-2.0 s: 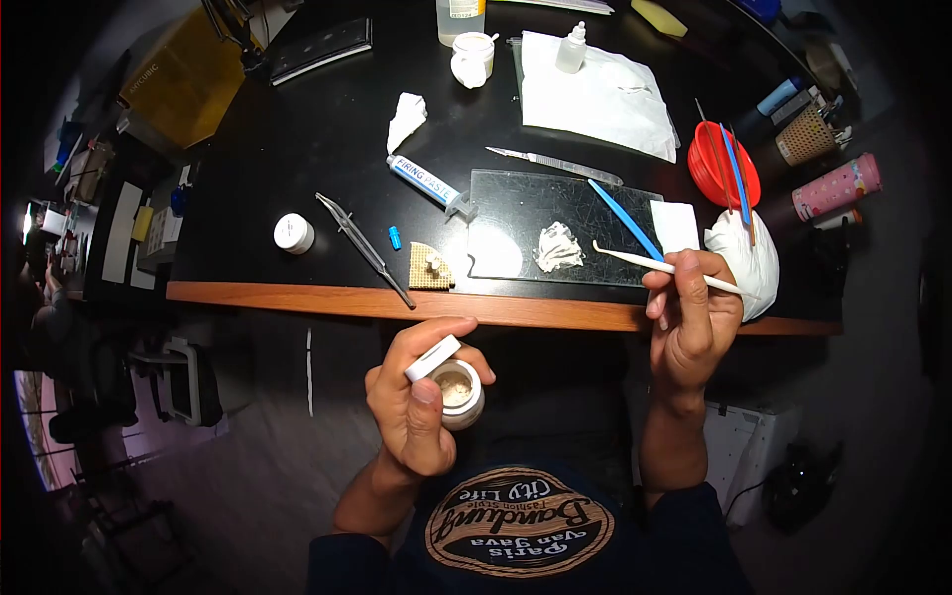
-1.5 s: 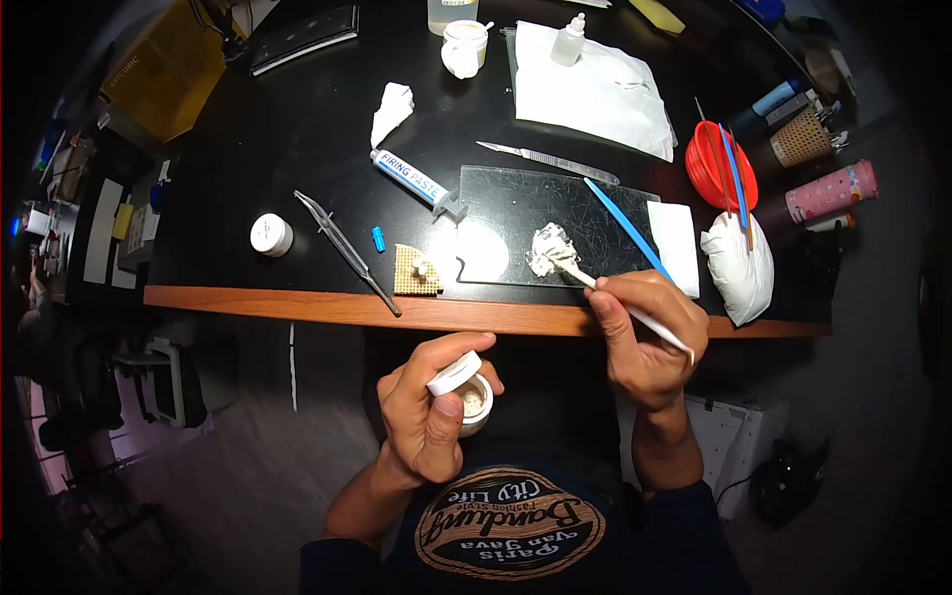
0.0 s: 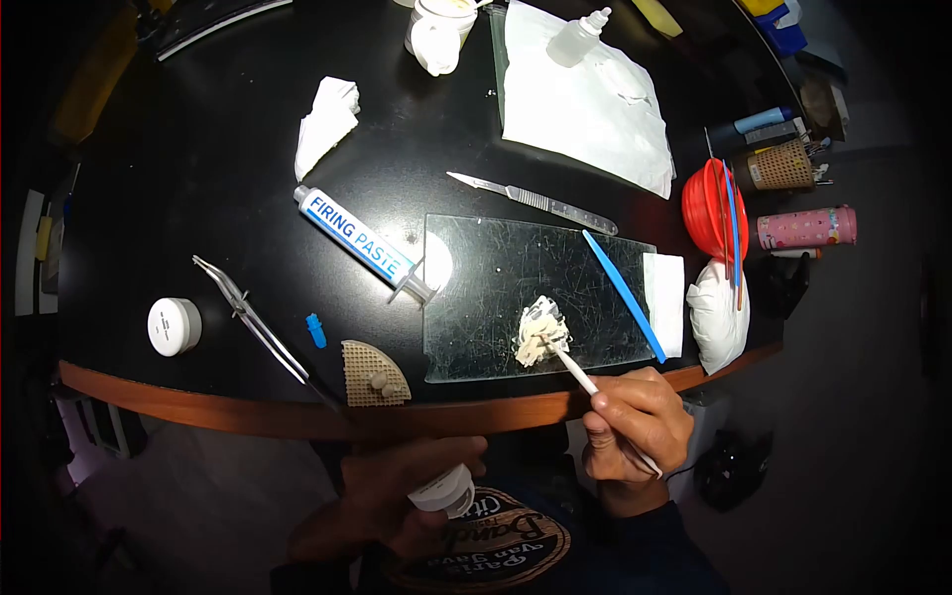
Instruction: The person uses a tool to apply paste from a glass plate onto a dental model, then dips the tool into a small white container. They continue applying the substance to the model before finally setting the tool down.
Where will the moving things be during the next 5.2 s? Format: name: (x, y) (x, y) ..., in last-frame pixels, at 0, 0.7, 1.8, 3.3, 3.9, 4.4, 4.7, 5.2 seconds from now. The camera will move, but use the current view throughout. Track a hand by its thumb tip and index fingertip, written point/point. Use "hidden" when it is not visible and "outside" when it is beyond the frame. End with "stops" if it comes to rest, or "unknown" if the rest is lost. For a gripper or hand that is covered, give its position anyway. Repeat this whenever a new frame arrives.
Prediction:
white double-ended sculpting tool: (607, 406) (601, 399) (642, 366) (581, 516) (605, 506) (645, 396) (631, 402) (626, 401)
small white flip-lid jar of paste: (448, 492) (449, 490) (458, 493) (466, 494) stops
left hand: (437, 525)/(461, 437) (437, 527)/(465, 431) (450, 515)/(469, 437) (451, 503)/(466, 412) (451, 501)/(464, 413) (448, 501)/(463, 417) stops
right hand: (569, 414)/(590, 397) (569, 407)/(590, 391) (633, 360)/(627, 351) (551, 535)/(562, 517) (574, 524)/(592, 500) (624, 384)/(626, 379) (603, 390)/(612, 380) (589, 395)/(602, 377)

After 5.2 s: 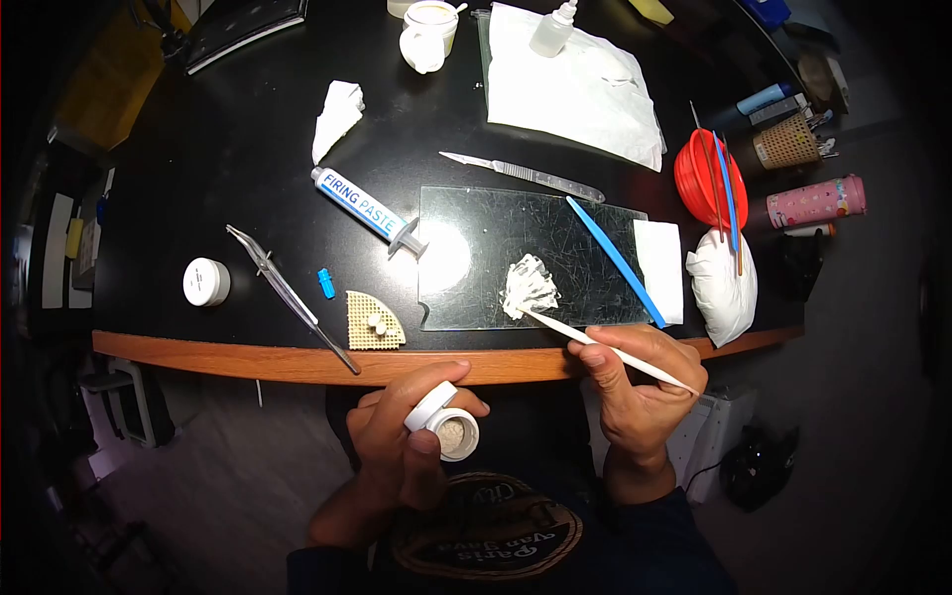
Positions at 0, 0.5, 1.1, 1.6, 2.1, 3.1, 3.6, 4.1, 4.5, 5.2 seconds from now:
white double-ended sculpting tool: (613, 353) (607, 384) (563, 439) (623, 394) (647, 302) (616, 287) (597, 346) (571, 438) (584, 440) (644, 337)
right hand: (576, 346)/(588, 328) (592, 407)/(595, 372) (538, 456)/(552, 443) (611, 405)/(613, 381) (623, 288)/(620, 290) (597, 277)/(590, 279) (596, 342)/(586, 340) (548, 459)/(557, 436) (561, 456)/(573, 436) (620, 324)/(619, 324)

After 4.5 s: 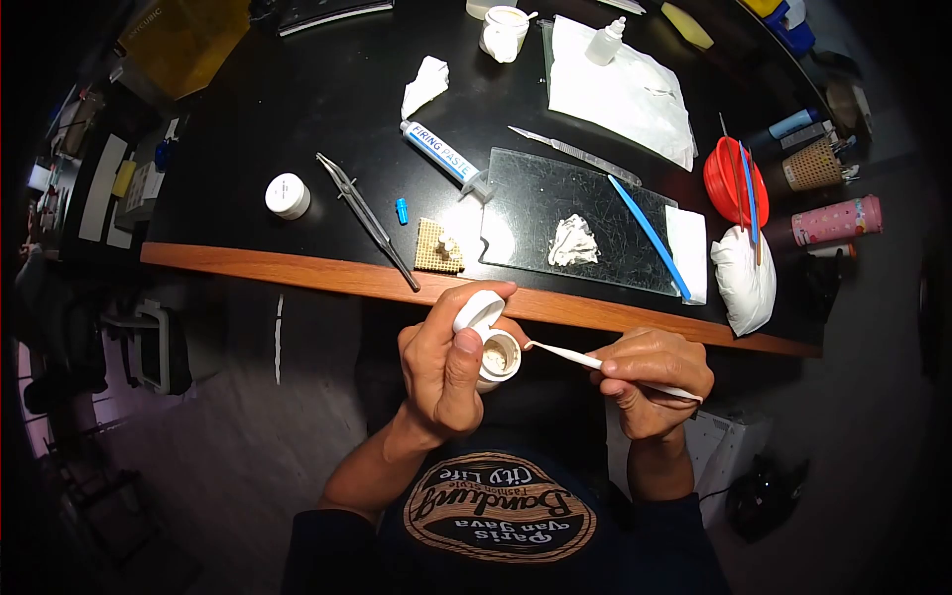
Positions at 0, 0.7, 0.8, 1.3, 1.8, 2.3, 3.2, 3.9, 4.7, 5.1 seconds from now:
white double-ended sculpting tool: (616, 370) (671, 288) (668, 291) (647, 296) (674, 260) (670, 238) (632, 244) (668, 252) (657, 246) (638, 286)
small white flip-lid jar of paste: (494, 354) (501, 350) (503, 348) (501, 332) (501, 328) (499, 334) (493, 336) (497, 337) (501, 329) (492, 342)
right hand: (594, 384)/(606, 367) (650, 273)/(649, 277) (642, 274)/(640, 275) (617, 285)/(623, 279) (668, 247)/(660, 254) (661, 226)/(652, 232) (629, 225)/(617, 242) (664, 236)/(654, 248) (643, 234)/(636, 242) (647, 280)/(633, 281)

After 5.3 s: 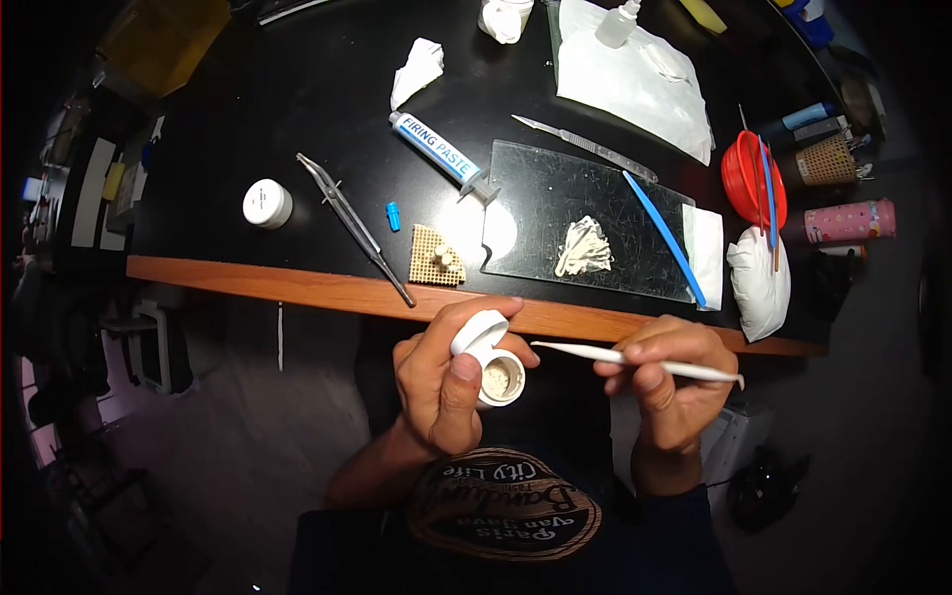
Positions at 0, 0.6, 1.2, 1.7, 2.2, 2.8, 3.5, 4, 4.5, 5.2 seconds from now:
white double-ended sculpting tool: (640, 361) (605, 436) (622, 427) (741, 352) (697, 250) (685, 259) (699, 260) (700, 265) (702, 274) (702, 283)
small white flip-lid jar of paste: (497, 373) (500, 374) (499, 377) (437, 437) (252, 341) (238, 90) (249, 91) stops
beige honeycomb tray with dental model: (434, 257) (434, 257) (434, 257) (434, 257) (434, 257) (434, 257) (434, 257) (434, 257) (434, 257) (441, 277)
left hand: (468, 350)/(509, 297) (464, 359)/(505, 301) (463, 360)/(503, 301) (424, 426)/(454, 400) (219, 378)/(228, 227) (245, 79)/(227, 60) (367, 269)/(310, 134) (442, 291)/(398, 155) (440, 293)/(402, 165) (460, 303)/(386, 161)
right hand: (637, 372)/(628, 351) (573, 448)/(585, 428) (590, 434)/(607, 419) (731, 337)/(736, 312) (667, 271)/(695, 240) (644, 287)/(684, 245) (659, 288)/(696, 246) (667, 297)/(704, 251) (692, 297)/(700, 272) (705, 300)/(707, 274)

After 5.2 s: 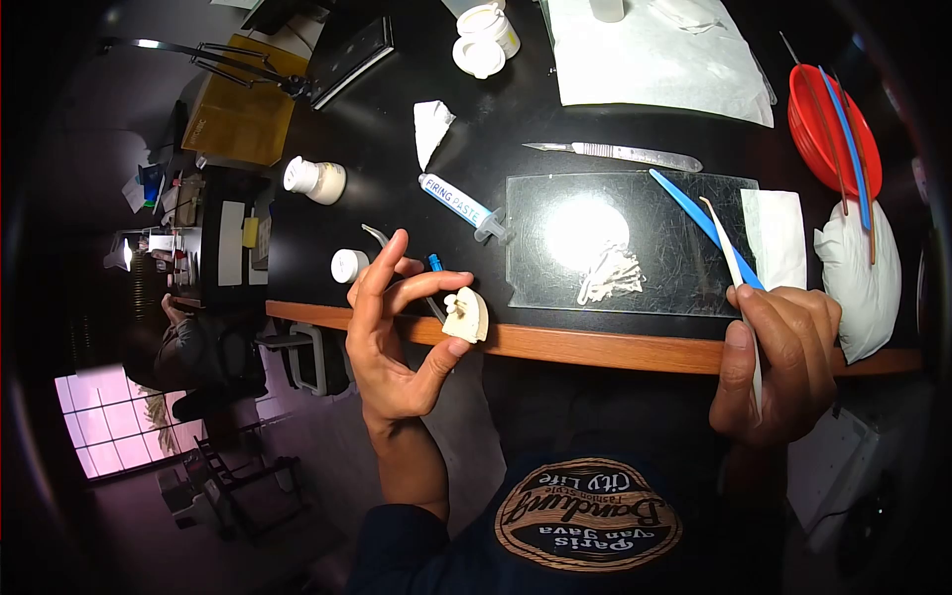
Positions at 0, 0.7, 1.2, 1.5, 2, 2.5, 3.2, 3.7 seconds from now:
white double-ended sculpting tool: (742, 302) (666, 353) (663, 350) (644, 379) (557, 393) (564, 406) (562, 402) (561, 399)
beige honeycomb tray with dental model: (466, 315) (507, 325) (505, 325) (501, 326) (482, 332) (491, 333) (490, 340) (487, 341)
left hand: (477, 338)/(398, 233) (521, 355)/(433, 227) (522, 352)/(435, 225) (513, 359)/(430, 226) (488, 371)/(414, 225) (501, 377)/(420, 230) (495, 390)/(428, 232) (491, 391)/(427, 233)
right hand: (749, 324)/(747, 289) (668, 370)/(668, 351) (666, 364)/(661, 349) (634, 395)/(639, 375) (544, 428)/(551, 397) (549, 447)/(562, 410) (543, 444)/(555, 410) (544, 430)/(555, 403)

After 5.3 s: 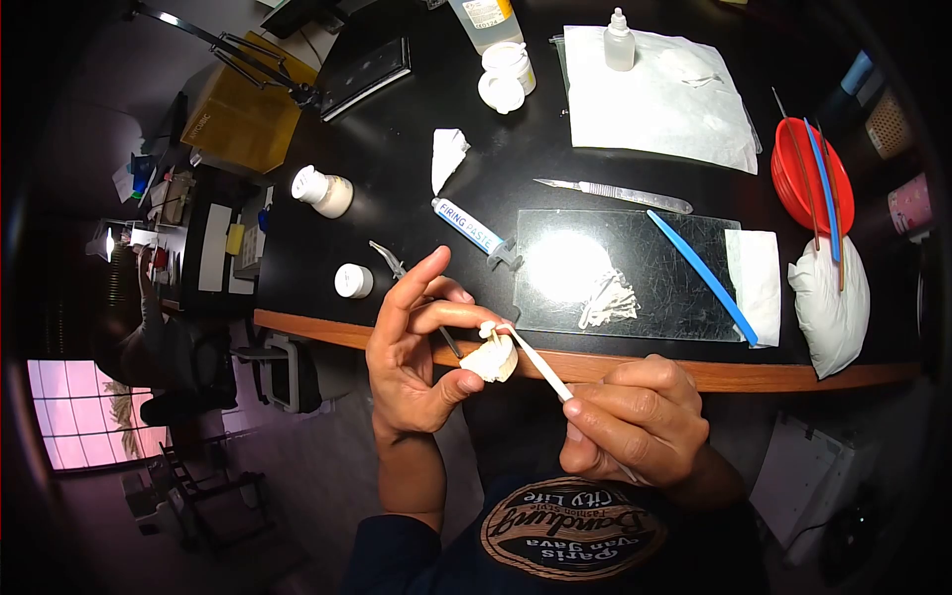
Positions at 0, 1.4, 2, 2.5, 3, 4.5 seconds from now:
white double-ended sculpting tool: (573, 403) (579, 406) (578, 423) (578, 422) (581, 419) (590, 403)
right hand: (563, 419)/(567, 404) (578, 414)/(572, 408) (563, 469)/(575, 425) (562, 473)/(574, 427) (570, 447)/(577, 421) (597, 412)/(590, 404)

